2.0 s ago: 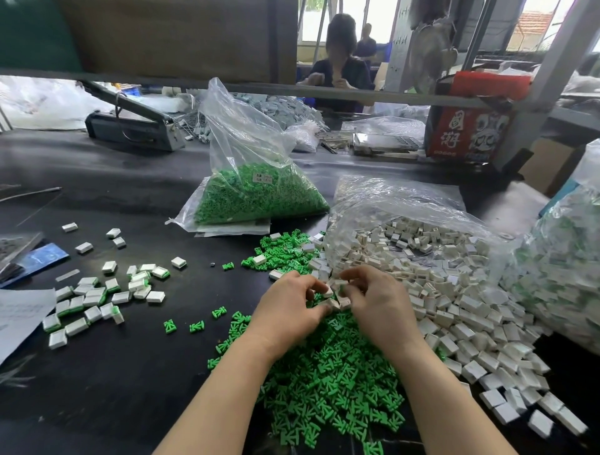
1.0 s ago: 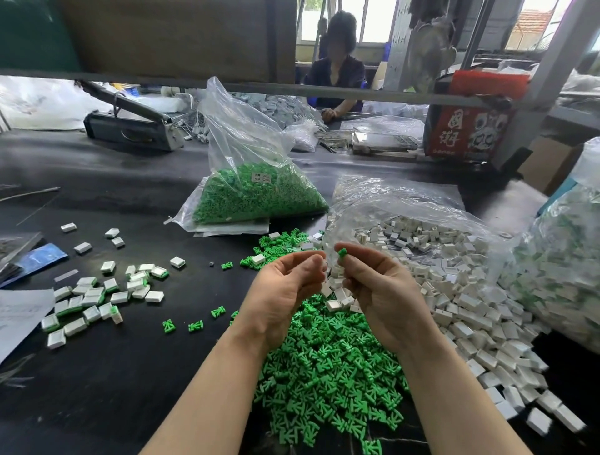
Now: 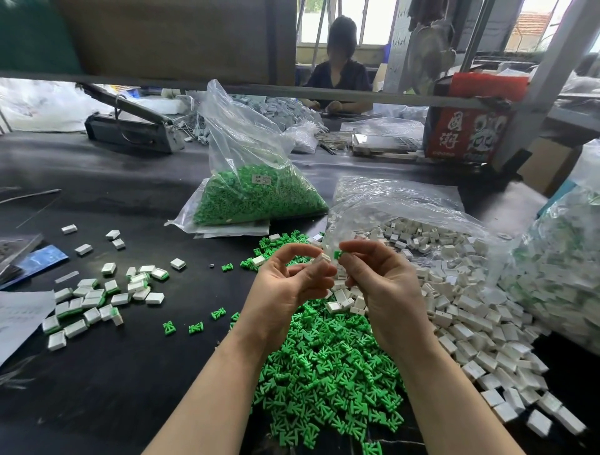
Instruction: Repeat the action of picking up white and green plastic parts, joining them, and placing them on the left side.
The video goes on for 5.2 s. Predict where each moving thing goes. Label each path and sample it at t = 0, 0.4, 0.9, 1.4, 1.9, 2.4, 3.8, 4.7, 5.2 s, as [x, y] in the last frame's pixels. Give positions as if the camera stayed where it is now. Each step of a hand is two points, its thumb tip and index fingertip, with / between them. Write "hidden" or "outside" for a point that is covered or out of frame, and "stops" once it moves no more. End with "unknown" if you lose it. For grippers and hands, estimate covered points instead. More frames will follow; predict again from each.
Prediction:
green plastic clip: [337, 254] [334, 261] [334, 257] [329, 264] [328, 266] [327, 264] hidden [333, 254] [331, 259]
left hand: [330, 264]/[325, 254] [325, 262]/[333, 258] [327, 268]/[326, 254] [328, 271]/[327, 257] [325, 274]/[324, 259] [325, 270]/[323, 259] [322, 276]/[325, 265] [328, 266]/[327, 253] [326, 268]/[326, 257]
right hand: [345, 258]/[341, 247] [337, 262]/[337, 252] [339, 260]/[340, 251] [330, 267]/[331, 257] [333, 268]/[334, 252] [332, 262]/[329, 261] [329, 272]/[325, 267] [338, 257]/[335, 263] [333, 263]/[333, 267]

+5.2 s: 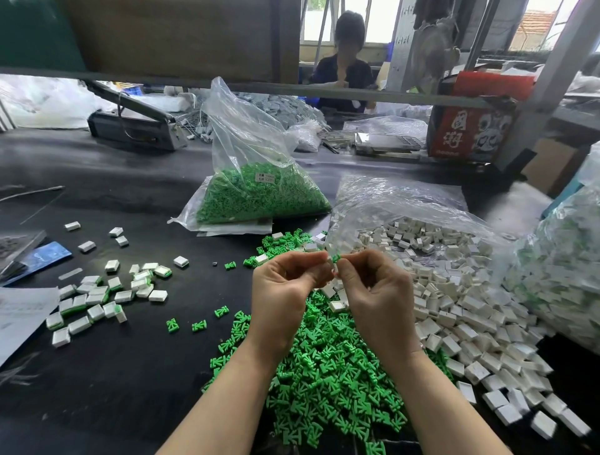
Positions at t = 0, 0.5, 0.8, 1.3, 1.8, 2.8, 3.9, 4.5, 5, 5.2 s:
left hand: [330, 267]/[331, 256] [335, 267]/[351, 279] [340, 263]/[349, 280] [337, 266]/[352, 274] [338, 268]/[351, 269] [337, 266]/[347, 289] [252, 248]/[253, 267] [278, 247]/[288, 264] [285, 246]/[299, 263] [294, 250]/[311, 266]
right hand: [337, 262]/[337, 266] [343, 264]/[342, 287] [347, 261]/[346, 288] [340, 258]/[342, 288] [337, 262]/[339, 291] [340, 256]/[326, 290] [310, 313]/[315, 337] [293, 355]/[300, 343] [297, 319]/[294, 318] [325, 275]/[321, 269]

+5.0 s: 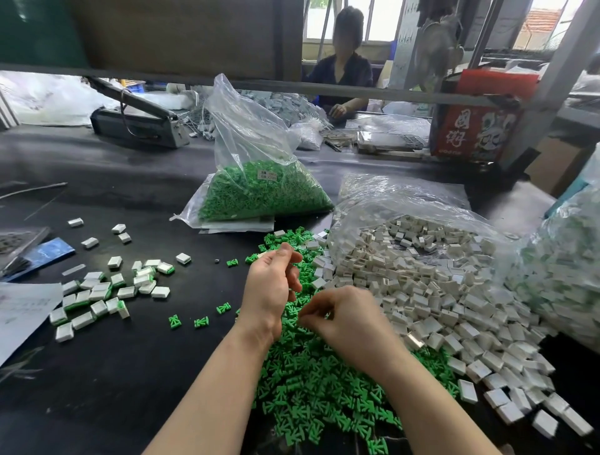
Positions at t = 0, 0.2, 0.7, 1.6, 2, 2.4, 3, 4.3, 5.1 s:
green plastic clip: hidden [323, 272] [337, 256] [339, 264] [338, 261] [337, 258] [336, 254] [333, 263] [332, 262]
left hand: [287, 244]/[302, 261] [297, 248]/[314, 263] [322, 252]/[332, 273] [336, 260]/[333, 285] [340, 263]/[348, 276] [329, 250]/[345, 268] [329, 256]/[331, 247] [335, 271]/[325, 259] [330, 271]/[315, 260]
right hand: [299, 316]/[296, 315] [327, 273]/[323, 266] [345, 257]/[336, 259] [340, 257]/[338, 281] [336, 260]/[337, 285] [349, 251]/[345, 259] [333, 265]/[335, 255] [333, 260]/[326, 285] [331, 260]/[331, 289]

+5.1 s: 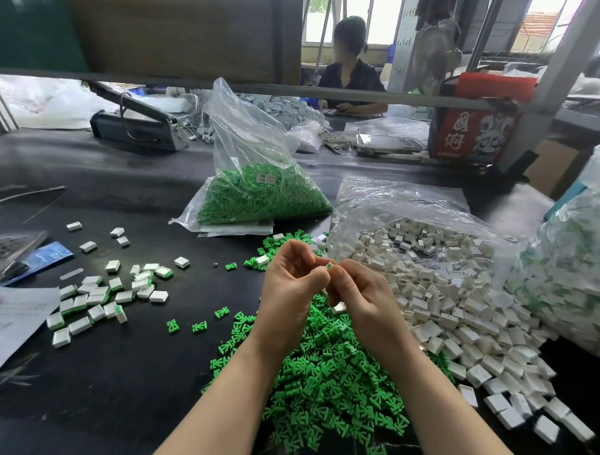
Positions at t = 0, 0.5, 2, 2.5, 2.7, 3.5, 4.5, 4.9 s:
white plastic housing: [328, 266] [330, 268] [336, 260] [235, 253] [197, 259] [183, 272] stops
green plastic clip: [330, 265] [332, 266] [340, 254] hidden hidden hidden hidden hidden
white plastic housing: hidden hidden hidden hidden hidden [319, 285] [306, 275] [312, 257]
left hand: [329, 275]/[313, 264] [334, 278]/[315, 265] [331, 263]/[329, 255] [239, 253]/[239, 254] [203, 261]/[205, 259] [319, 283]/[324, 275] [313, 276]/[310, 266] [324, 265]/[313, 254]
right hand: [329, 264]/[330, 293] [333, 265]/[332, 292] [339, 263]/[330, 291] [350, 271]/[350, 292] [336, 291]/[336, 293] [318, 306]/[318, 305] [306, 325]/[305, 311] [327, 288]/[325, 288]

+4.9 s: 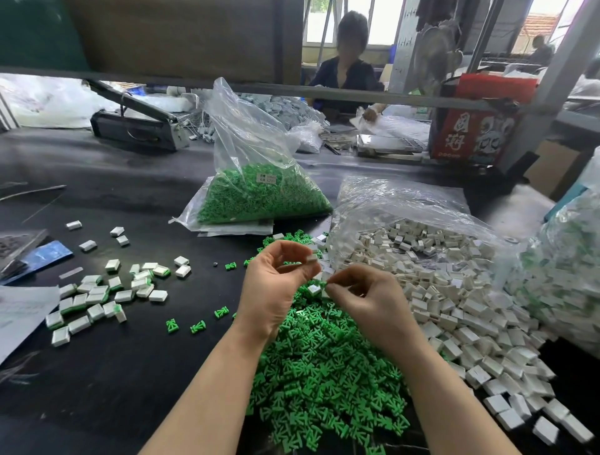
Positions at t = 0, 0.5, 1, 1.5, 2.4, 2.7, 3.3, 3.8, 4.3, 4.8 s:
white plastic housing: [312, 257] [327, 260] [323, 253] [328, 256] [332, 261] [335, 258] [333, 272] [332, 275] [331, 269] [329, 257]
green plastic clip: [325, 284] [343, 261] [341, 258] [341, 261] [339, 263] [336, 264] [333, 274] [332, 271] [331, 268] [330, 264]
left hand: [324, 265]/[312, 254] [337, 265]/[324, 255] [326, 259]/[326, 245] [330, 264]/[333, 247] [334, 267]/[333, 257] [335, 269]/[334, 262] [331, 276]/[332, 271] [326, 281]/[332, 276] [330, 274]/[331, 270] [329, 268]/[328, 262]
right hand: [326, 288]/[325, 288] [345, 267]/[348, 269] [344, 263]/[346, 266] [343, 266]/[345, 270] [345, 264]/[342, 263] [341, 263]/[342, 257] [335, 276]/[336, 271] [332, 280]/[334, 276] [334, 275]/[332, 269] [335, 271]/[332, 255]

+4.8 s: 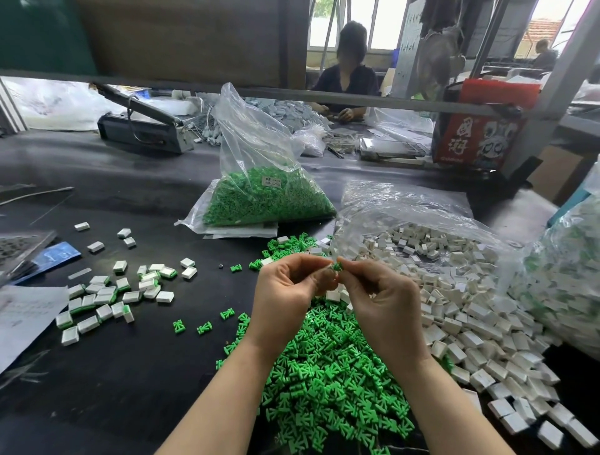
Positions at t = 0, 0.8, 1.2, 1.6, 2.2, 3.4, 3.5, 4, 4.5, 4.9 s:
white plastic housing: [335, 260] [334, 255] [334, 257] [331, 254] [346, 266] hidden hidden hidden hidden hidden
green plastic clip: [336, 267] [337, 261] [336, 264] [334, 259] [353, 267] [354, 267] [354, 267] [351, 262] [351, 260] [341, 256]
left hand: [334, 271]/[333, 265] [330, 267]/[331, 263] [332, 269]/[331, 267] [330, 265]/[329, 258] [348, 270]/[349, 262] [355, 274]/[357, 272] [351, 270]/[354, 266] [347, 268]/[346, 264] [351, 269]/[353, 262] [341, 263]/[342, 252]
right hand: [340, 273]/[338, 258] [340, 268]/[341, 252] [338, 272]/[338, 257] [342, 272]/[338, 254] [360, 250]/[324, 275] [355, 255]/[319, 277] [368, 248]/[314, 275] [358, 253]/[307, 269] [350, 255]/[310, 271] [361, 254]/[346, 261]

